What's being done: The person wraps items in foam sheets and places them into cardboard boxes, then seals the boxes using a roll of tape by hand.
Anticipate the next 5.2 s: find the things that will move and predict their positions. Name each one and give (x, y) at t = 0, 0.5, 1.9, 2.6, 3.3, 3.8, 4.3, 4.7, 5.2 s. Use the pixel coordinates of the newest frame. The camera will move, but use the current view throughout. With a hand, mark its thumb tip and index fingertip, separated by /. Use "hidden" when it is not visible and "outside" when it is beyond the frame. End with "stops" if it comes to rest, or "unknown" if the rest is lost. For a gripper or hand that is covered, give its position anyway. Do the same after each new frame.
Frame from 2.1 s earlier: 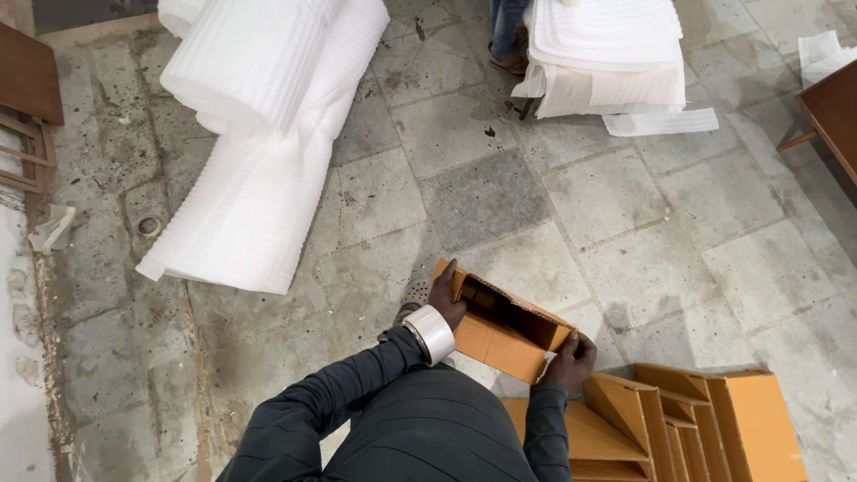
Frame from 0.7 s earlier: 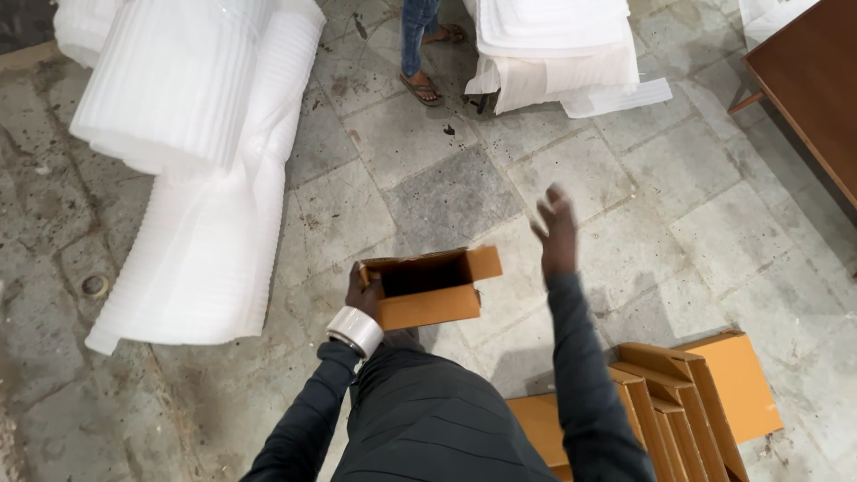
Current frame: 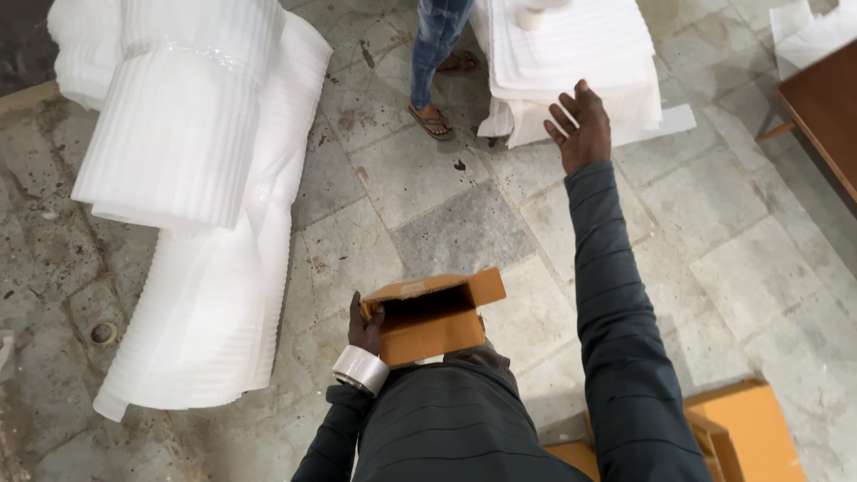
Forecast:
open brown cardboard box: (427, 316) (437, 290) (449, 255) (460, 271) (463, 277) (467, 284) (464, 282) (452, 282) (381, 278)
white foam-wrapped item: hidden (524, 76) (442, 236) (446, 247) (441, 271) hidden hidden hidden hidden
left hand: (379, 309)/(357, 293) (392, 287)/(366, 266) (421, 243)/(403, 214) (423, 254)/(411, 229) (428, 262)/(423, 232) (428, 270)/(428, 239) (421, 264)/(414, 234) (406, 273)/(397, 253) (348, 302)/(356, 292)
right hand: (589, 89)/(580, 83) (532, 72)/(528, 77) (457, 258)/(454, 220) (461, 272)/(450, 247) (437, 279)/(440, 275) (429, 267)/(438, 264) (446, 279)/(455, 273) (509, 262)/(510, 255) (496, 386)/(494, 384)

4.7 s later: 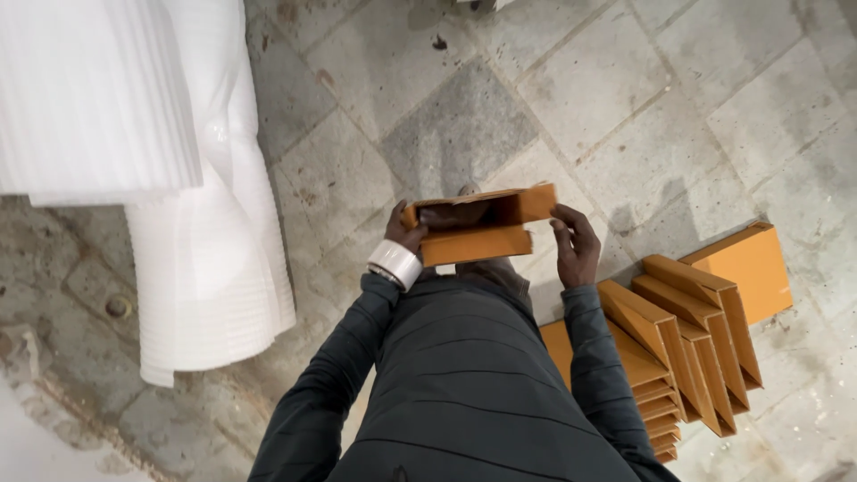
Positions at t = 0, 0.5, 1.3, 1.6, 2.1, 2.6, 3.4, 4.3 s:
open brown cardboard box: (475, 225) (396, 231) (388, 238) (393, 239) (398, 244) (399, 242) (399, 233) (401, 235)
left hand: (423, 226)/(406, 200) (370, 266)/(373, 250) (368, 283)/(369, 270) (369, 279)/(375, 261) (381, 282)/(375, 265) (386, 279)/(374, 266) (382, 269)/(376, 257) (387, 270)/(376, 257)
right hand: (549, 225)/(549, 210) (527, 294)/(524, 290) (522, 259)/(519, 252) (522, 260)/(519, 254) (520, 255)/(517, 249) (518, 249)/(515, 243) (518, 235)/(516, 231) (517, 241)/(515, 235)

